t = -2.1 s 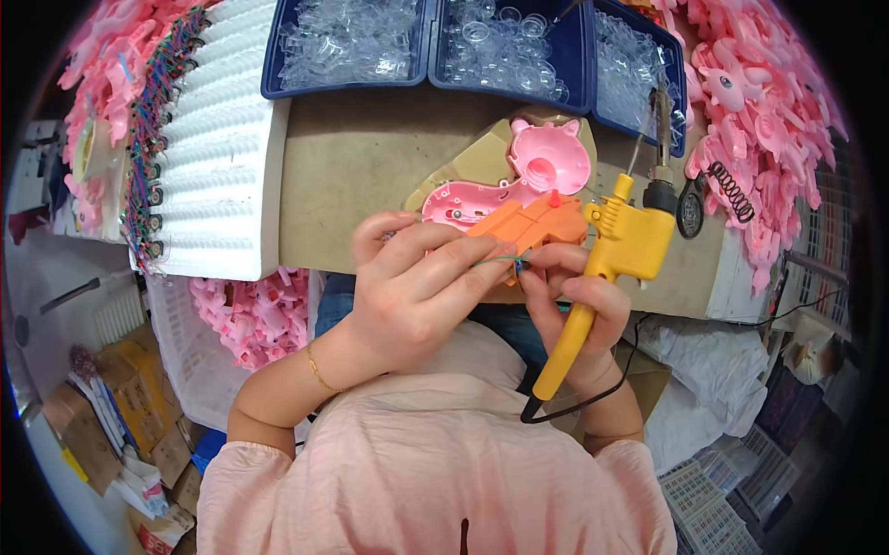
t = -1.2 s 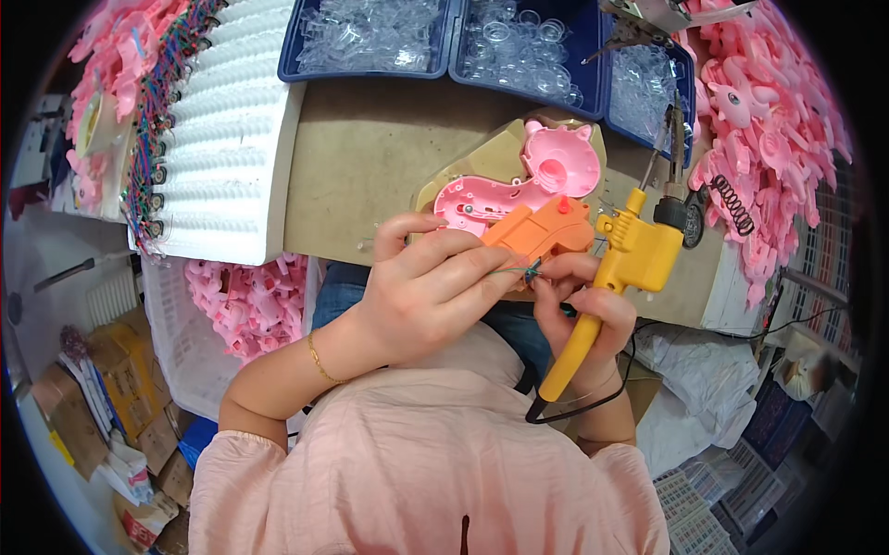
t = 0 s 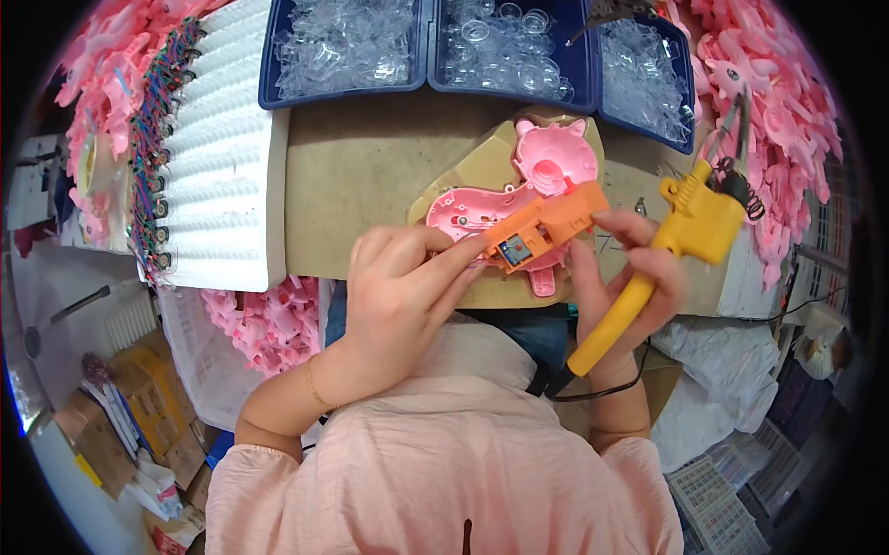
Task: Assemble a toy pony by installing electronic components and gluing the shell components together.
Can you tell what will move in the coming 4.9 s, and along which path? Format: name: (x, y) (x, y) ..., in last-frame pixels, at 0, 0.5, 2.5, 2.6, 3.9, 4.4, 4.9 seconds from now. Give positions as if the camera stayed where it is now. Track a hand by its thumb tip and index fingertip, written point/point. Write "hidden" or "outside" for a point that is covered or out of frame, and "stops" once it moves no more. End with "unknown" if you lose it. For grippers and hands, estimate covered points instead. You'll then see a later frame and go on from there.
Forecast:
yellow soldering gun: (699, 222) (621, 216) (691, 320) (682, 328) (608, 362) (598, 360) (626, 354)
orange plastic gearbox module: (546, 226) (545, 207) stops
small blue circuit board with wires: (514, 250) (531, 239) (530, 235) stops
left hand: (470, 274)/(479, 242) (497, 256)/(512, 227) (498, 258)/(496, 250) (498, 257)/(495, 250) stops
right hand: (571, 251)/(630, 251) (525, 257)/(562, 260) (697, 377)/(726, 318) (685, 388)/(721, 326) (579, 413)/(622, 371) (580, 413)/(620, 370) (602, 432)/(663, 375)

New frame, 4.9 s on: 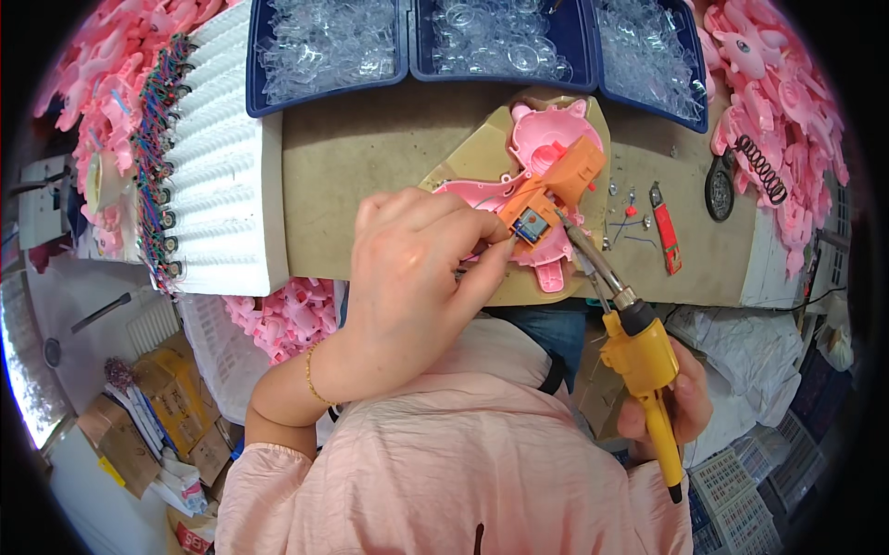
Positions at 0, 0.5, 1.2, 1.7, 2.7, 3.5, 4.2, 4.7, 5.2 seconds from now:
yellow soldering gun: (640, 355) (679, 335) (636, 363) (615, 364) (705, 323) (697, 309) (631, 341) (605, 343) (612, 342)
orange plastic gearbox module: (551, 191) (555, 198) (554, 194) (557, 192) (564, 194) (530, 197) (529, 176) (531, 172) hidden
left hand: (496, 252)/(489, 243) (462, 256)/(473, 232) (501, 262)/(502, 252) (500, 265)/(500, 252) (448, 214)/(414, 117) (506, 232)/(509, 216) (530, 227)/(524, 224) (533, 221)/(520, 222) unknown
right hand: (613, 437)/(678, 379) (659, 407)/(717, 355) (617, 447)/(678, 385) (601, 437)/(659, 388) (703, 371)/(730, 334) (696, 365)/(728, 316) (618, 389)/(670, 326) (625, 373)/(600, 317) (650, 365)/(605, 327)

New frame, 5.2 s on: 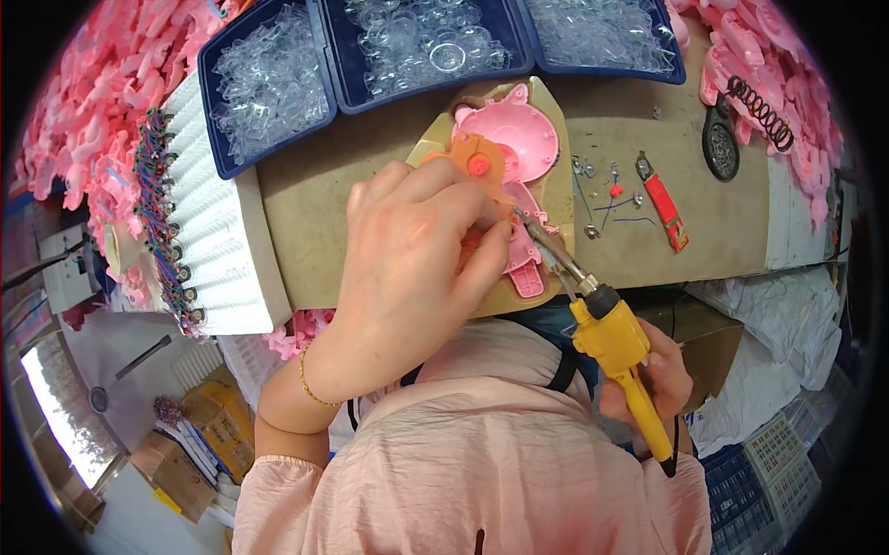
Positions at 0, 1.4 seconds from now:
yellow soldering gun: (611, 337) (817, 247)
right hand: (652, 361)/(606, 319) (822, 283)/(837, 257)

